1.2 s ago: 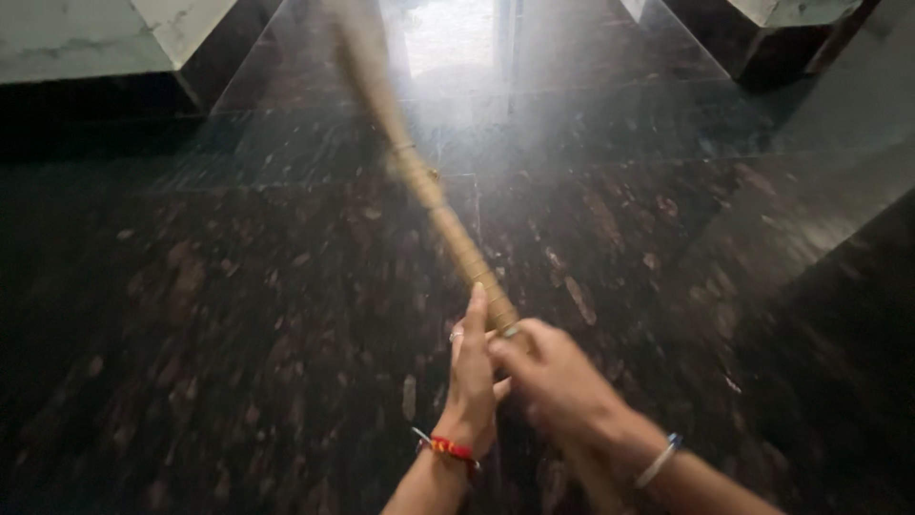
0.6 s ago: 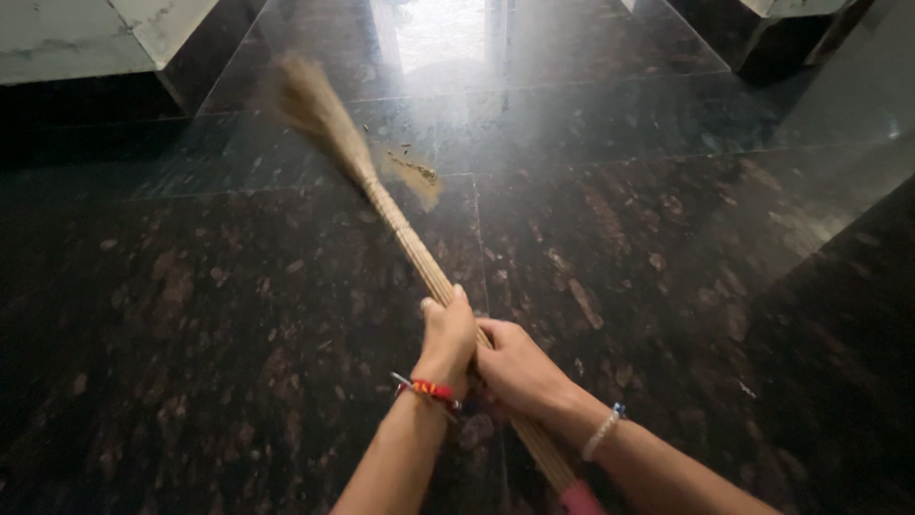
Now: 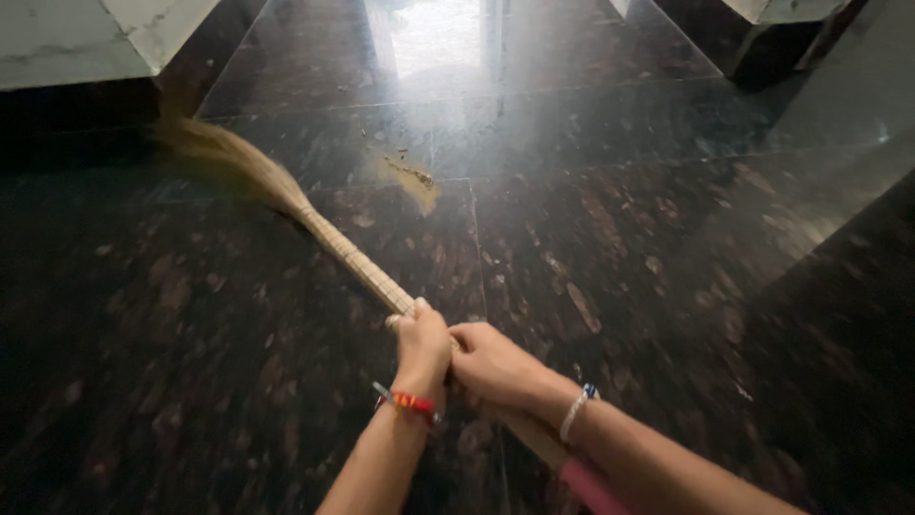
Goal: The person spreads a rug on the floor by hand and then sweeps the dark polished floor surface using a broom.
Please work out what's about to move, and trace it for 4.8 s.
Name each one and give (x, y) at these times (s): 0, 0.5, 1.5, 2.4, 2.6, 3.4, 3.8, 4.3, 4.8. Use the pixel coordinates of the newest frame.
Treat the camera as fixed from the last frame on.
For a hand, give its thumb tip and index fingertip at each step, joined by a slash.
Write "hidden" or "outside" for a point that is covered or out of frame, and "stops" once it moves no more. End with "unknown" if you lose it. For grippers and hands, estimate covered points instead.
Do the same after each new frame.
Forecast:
straw broom with pink handle: (340, 246) (469, 191) (556, 163) (457, 219) (457, 278) (414, 174) (456, 217) (439, 170) (527, 137)
left hand: (419, 302)/(416, 320) (523, 250)/(512, 268) (595, 333)/(602, 337) (380, 317)/(353, 339) (355, 349)/(325, 353) (400, 236)/(377, 259) (412, 271)/(383, 283) (427, 218)/(407, 250) (531, 180)/(547, 218)
right hand: (439, 349)/(432, 365) (523, 289)/(515, 316) (647, 229)/(664, 253) (462, 275)/(473, 293) (463, 285)/(476, 301) (465, 260)/(478, 275) (487, 269)/(503, 279) (483, 237)/(492, 253) (560, 204)/(537, 247)

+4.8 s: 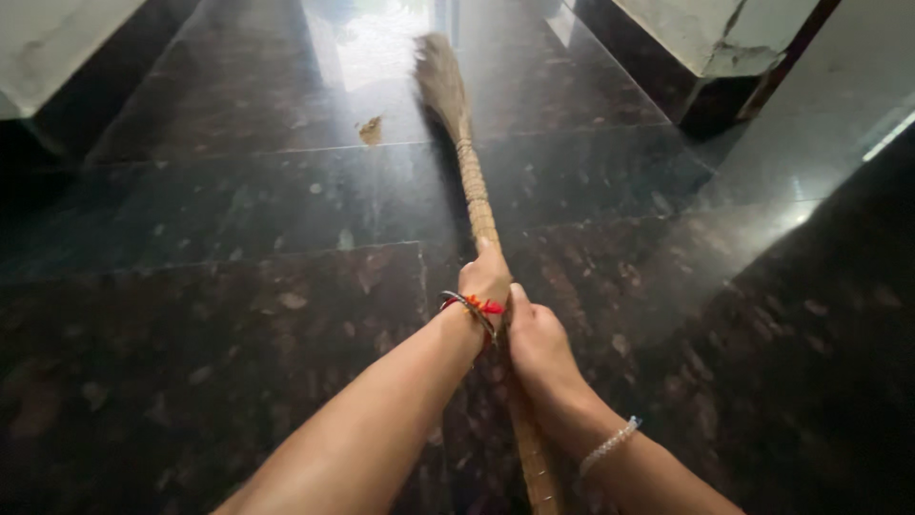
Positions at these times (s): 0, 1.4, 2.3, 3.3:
straw broom with pink handle: (478, 200) (546, 206) (586, 187) (569, 227)
left hand: (484, 239)/(502, 275) (554, 270)/(550, 279) (595, 233)/(590, 253) (540, 262)/(539, 286)
right hand: (517, 287)/(493, 331) (536, 291)/(544, 280) (587, 236)/(581, 240) (583, 348)/(578, 352)

